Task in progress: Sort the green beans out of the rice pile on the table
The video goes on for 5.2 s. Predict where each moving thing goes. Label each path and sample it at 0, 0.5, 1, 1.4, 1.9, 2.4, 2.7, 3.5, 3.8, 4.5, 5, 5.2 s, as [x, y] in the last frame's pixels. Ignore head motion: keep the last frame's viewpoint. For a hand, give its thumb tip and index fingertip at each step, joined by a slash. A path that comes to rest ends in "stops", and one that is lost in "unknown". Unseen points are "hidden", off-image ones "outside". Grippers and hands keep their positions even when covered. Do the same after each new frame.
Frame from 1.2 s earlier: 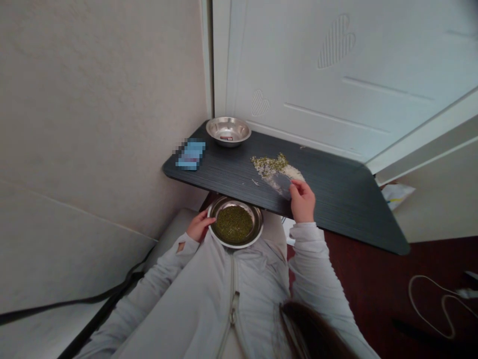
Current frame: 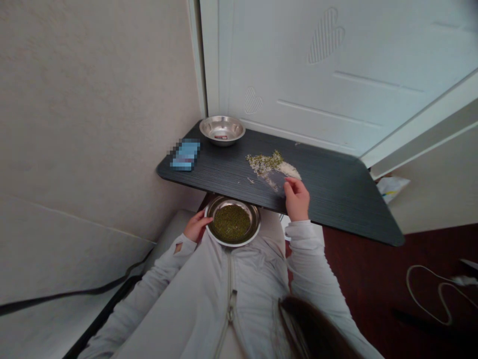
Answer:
translucent plastic scraper: [276, 182] [266, 187] [258, 192] [256, 194] [303, 194] [287, 198] [267, 191] [281, 177] [278, 181] [271, 184] [268, 185] [267, 185]
right hand: [287, 185]/[284, 180] [278, 186]/[275, 182] [272, 190]/[268, 186] [270, 194]/[266, 190] [315, 198]/[316, 195] [294, 199]/[292, 195] [272, 192]/[269, 190] [291, 184]/[292, 177] [289, 186]/[288, 179] [282, 187]/[280, 181] [279, 189]/[277, 182] [279, 189]/[277, 183]

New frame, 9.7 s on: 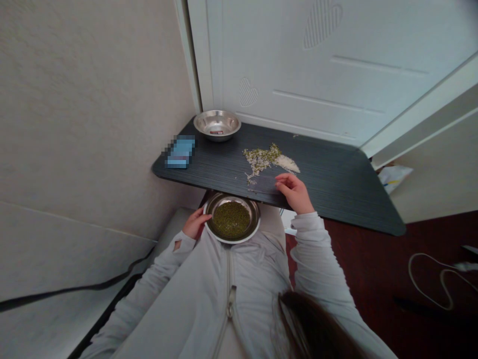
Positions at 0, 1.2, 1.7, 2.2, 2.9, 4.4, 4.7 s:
translucent plastic scraper: [266, 182] [265, 182] [264, 182] [264, 181] [258, 191] [262, 184] [262, 182]
right hand: [278, 185]/[276, 181] [277, 186]/[276, 181] [276, 186]/[274, 182] [277, 184]/[275, 180] [271, 192]/[268, 186] [273, 188]/[274, 182] [274, 186]/[275, 180]

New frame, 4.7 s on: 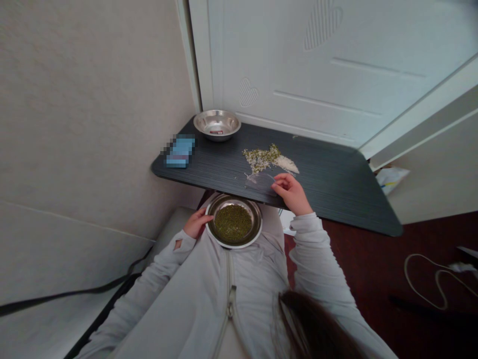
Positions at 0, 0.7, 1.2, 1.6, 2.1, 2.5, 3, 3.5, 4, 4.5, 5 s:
translucent plastic scraper: [262, 182] [261, 183] [267, 181] [266, 181] [266, 181] [265, 180] [261, 179] [249, 187] [270, 173] [265, 176] [264, 178]
right hand: [274, 187]/[275, 180] [273, 188]/[274, 181] [278, 185]/[280, 179] [277, 185]/[279, 180] [277, 184]/[279, 179] [274, 183]/[276, 177] [271, 182]/[272, 176] [261, 193]/[260, 185] [278, 175]/[279, 169] [276, 179]/[274, 172] [276, 181]/[274, 175]

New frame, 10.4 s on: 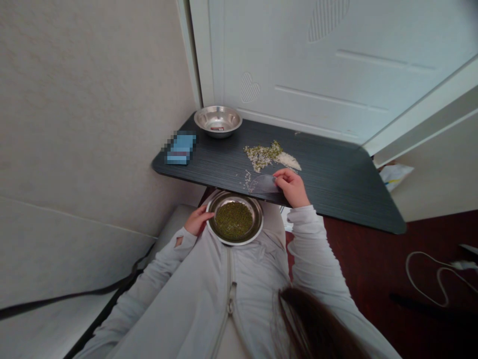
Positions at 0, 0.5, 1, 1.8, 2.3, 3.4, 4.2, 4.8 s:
translucent plastic scraper: [264, 182] [264, 182] [263, 173] [257, 170] [259, 173] [270, 184] [294, 166] [304, 184]
right hand: [278, 181]/[274, 178] [278, 180]/[274, 176] [274, 173]/[273, 168] [266, 171]/[265, 166] [268, 177]/[270, 170] [278, 193]/[272, 187] [305, 170]/[301, 169] [316, 188]/[316, 181]

